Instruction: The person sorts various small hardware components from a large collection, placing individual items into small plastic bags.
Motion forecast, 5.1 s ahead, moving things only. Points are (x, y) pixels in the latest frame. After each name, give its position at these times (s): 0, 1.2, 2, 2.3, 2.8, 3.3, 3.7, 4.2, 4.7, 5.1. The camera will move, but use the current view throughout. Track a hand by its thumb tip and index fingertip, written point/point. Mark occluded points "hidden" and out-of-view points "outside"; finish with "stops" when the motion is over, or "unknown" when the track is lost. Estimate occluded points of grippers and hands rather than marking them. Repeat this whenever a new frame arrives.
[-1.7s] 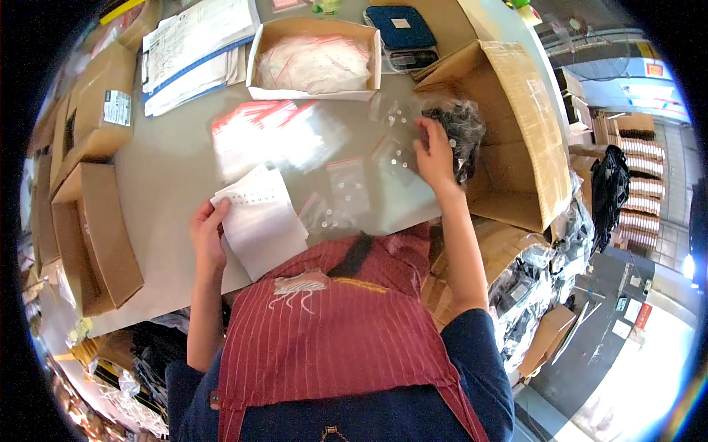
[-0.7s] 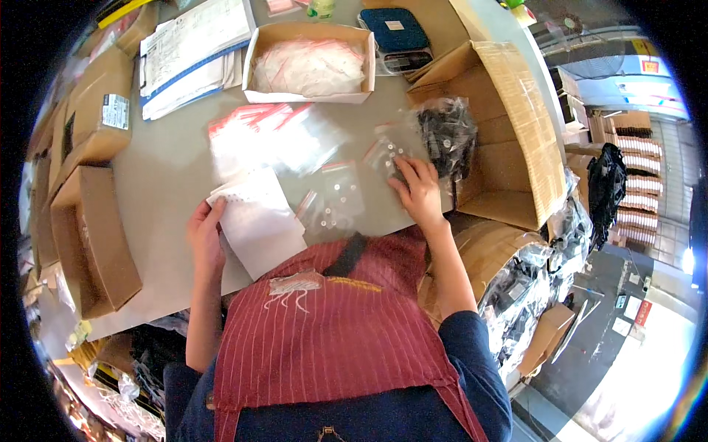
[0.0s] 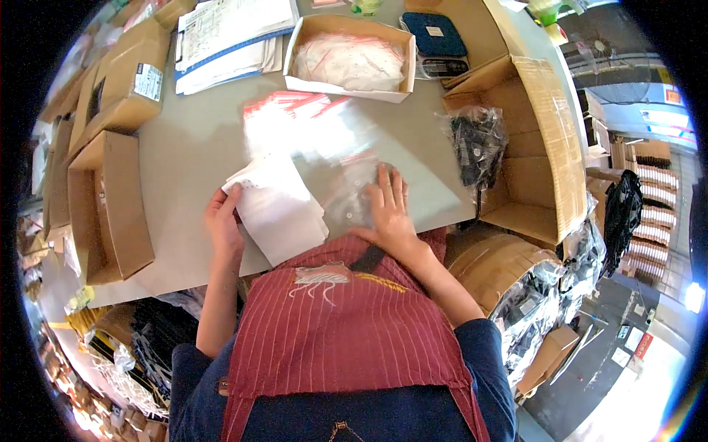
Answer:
white sheets of small round stickers: (277, 208) (280, 208) (284, 195) (286, 195) (291, 207) (297, 202) (300, 204) (292, 200) (303, 198) (308, 196)
left hand: (236, 186)/(239, 182) (245, 187)/(249, 183) (274, 199)/(268, 193) (277, 199)/(270, 197) (271, 193)/(267, 205) (291, 200)/(288, 192) (287, 196)/(286, 190) (246, 184)/(273, 180) (286, 223)/(292, 211) (289, 231)/(300, 222)
right hand: (357, 223)/(372, 186) (314, 129)/(307, 118) (313, 202)/(307, 177) (319, 201)/(317, 181) (320, 198)/(323, 181) (307, 201)/(312, 192) (317, 197)/(319, 193) (322, 214)/(321, 207) (346, 185)/(345, 173) (335, 176)/(331, 155)

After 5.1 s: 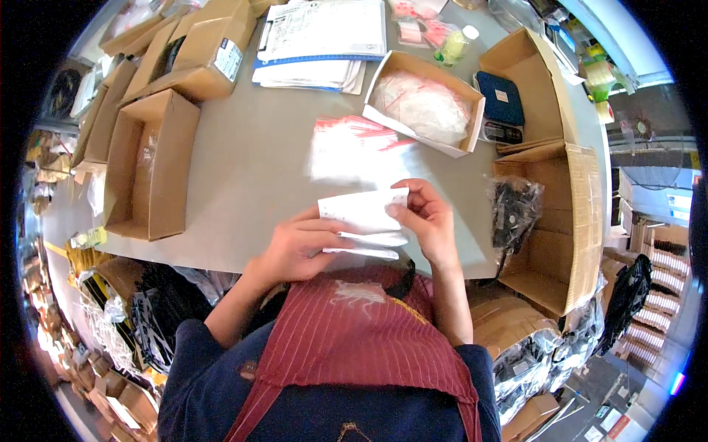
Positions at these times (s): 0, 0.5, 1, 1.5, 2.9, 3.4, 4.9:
white sheets of small round stickers: (362, 223) (361, 226) (361, 232) (362, 237) (364, 234) (360, 233) (346, 217)
left hand: (336, 249)/(350, 244) (338, 242)/(342, 232) (338, 238)/(342, 228) (345, 241)/(350, 233) (344, 236)/(346, 227) (344, 239)/(347, 230) (327, 214)/(330, 205)
right hand: (390, 212)/(391, 192) (385, 214)/(388, 194) (378, 225)/(382, 214) (372, 229)/(368, 222) (372, 221)/(372, 213) (371, 221)/(377, 213) (390, 213)/(389, 205)

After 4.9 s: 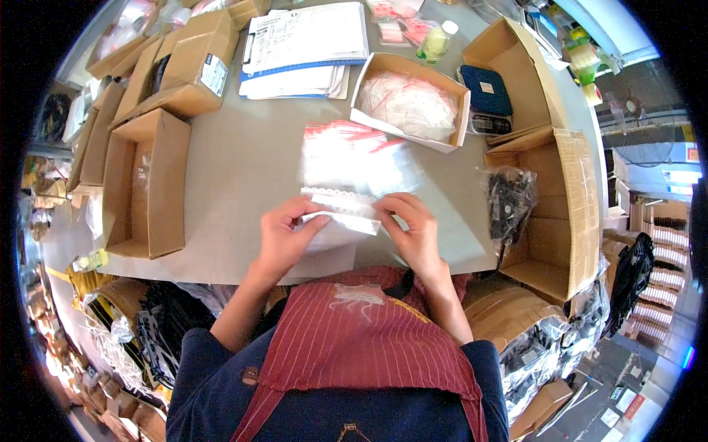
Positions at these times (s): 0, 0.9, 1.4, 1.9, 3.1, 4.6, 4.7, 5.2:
white sheets of small round stickers: (341, 221) (335, 232) (335, 234) (334, 236) (346, 230) (343, 230) (347, 230) (350, 229)
left hand: (322, 219)/(324, 210) (311, 217)/(316, 208) (314, 232)/(320, 219) (310, 226)/(316, 216) (326, 236)/(335, 225) (324, 220)/(327, 212) (328, 219)/(330, 210) (332, 220)/(334, 211)
right hand: (385, 213)/(383, 205) (375, 230)/(372, 213) (380, 227)/(378, 212) (381, 227)/(373, 218) (389, 207)/(388, 196) (432, 203)/(442, 211) (432, 214)/(445, 220) (412, 184)/(414, 176)

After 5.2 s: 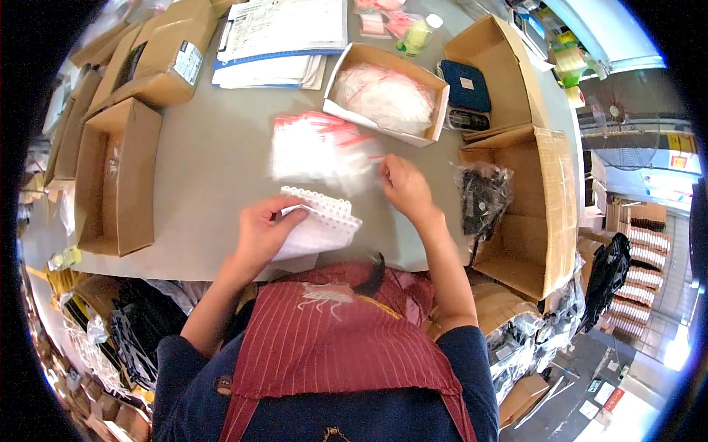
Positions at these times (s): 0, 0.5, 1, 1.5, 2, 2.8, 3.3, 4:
small clear zip bag: (372, 171) (402, 180) (402, 173) hidden hidden hidden hidden hidden
right hand: (383, 177)/(386, 170) (412, 187)/(418, 184) (373, 204)/(366, 196) (421, 212)/(422, 201) (362, 214)/(362, 207) (409, 170)/(412, 169) (391, 163)/(395, 160) (393, 182)/(398, 181)

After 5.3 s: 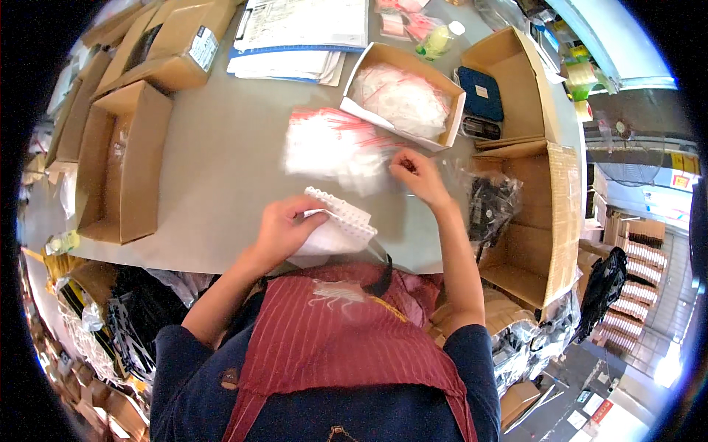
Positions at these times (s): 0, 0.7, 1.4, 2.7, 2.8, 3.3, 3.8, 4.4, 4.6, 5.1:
white sheets of small round stickers: (337, 224) (340, 225) (342, 226) (345, 236) (346, 229) (343, 227) (342, 229) (347, 233) (349, 234) (345, 229)
small clear zip bag: hidden hidden hidden hidden hidden (392, 160) (413, 166) hidden hidden hidden
left hand: (322, 218)/(325, 209) (324, 221)/(327, 212) (326, 220)/(329, 210) (336, 233)/(339, 225) (333, 228)/(335, 219) (326, 220)/(328, 211) (329, 223)/(331, 213) (342, 236)/(345, 229) (339, 233)/(343, 225) (333, 224)/(334, 215)
right hand: (396, 170)/(396, 165) (406, 172)/(411, 170) (389, 168)/(391, 166) (353, 211)/(353, 203) (370, 190)/(370, 182) (409, 160)/(408, 158) (414, 177)/(425, 178) (345, 204)/(347, 195) (351, 200)/(352, 194) (390, 158)/(396, 157)

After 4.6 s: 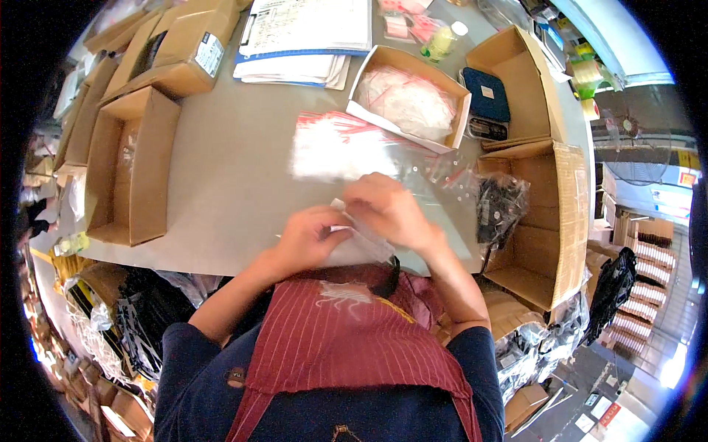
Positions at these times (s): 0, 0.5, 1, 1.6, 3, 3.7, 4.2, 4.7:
white sheets of small round stickers: (356, 236) (352, 232) (350, 230) (343, 222) (336, 233) (338, 236) stops
left hand: (346, 236)/(350, 227) (341, 226)/(342, 217) (336, 222)/(337, 212) (330, 221)/(332, 210) (322, 230)/(326, 222) (325, 231)/(329, 222) stops
right hand: (358, 203)/(359, 197) (398, 161)/(404, 160) (399, 159)/(402, 154) (397, 164)/(412, 164) (348, 222)/(347, 211) (353, 221)/(353, 209) (360, 220)/(356, 212) (363, 221)/(360, 215)

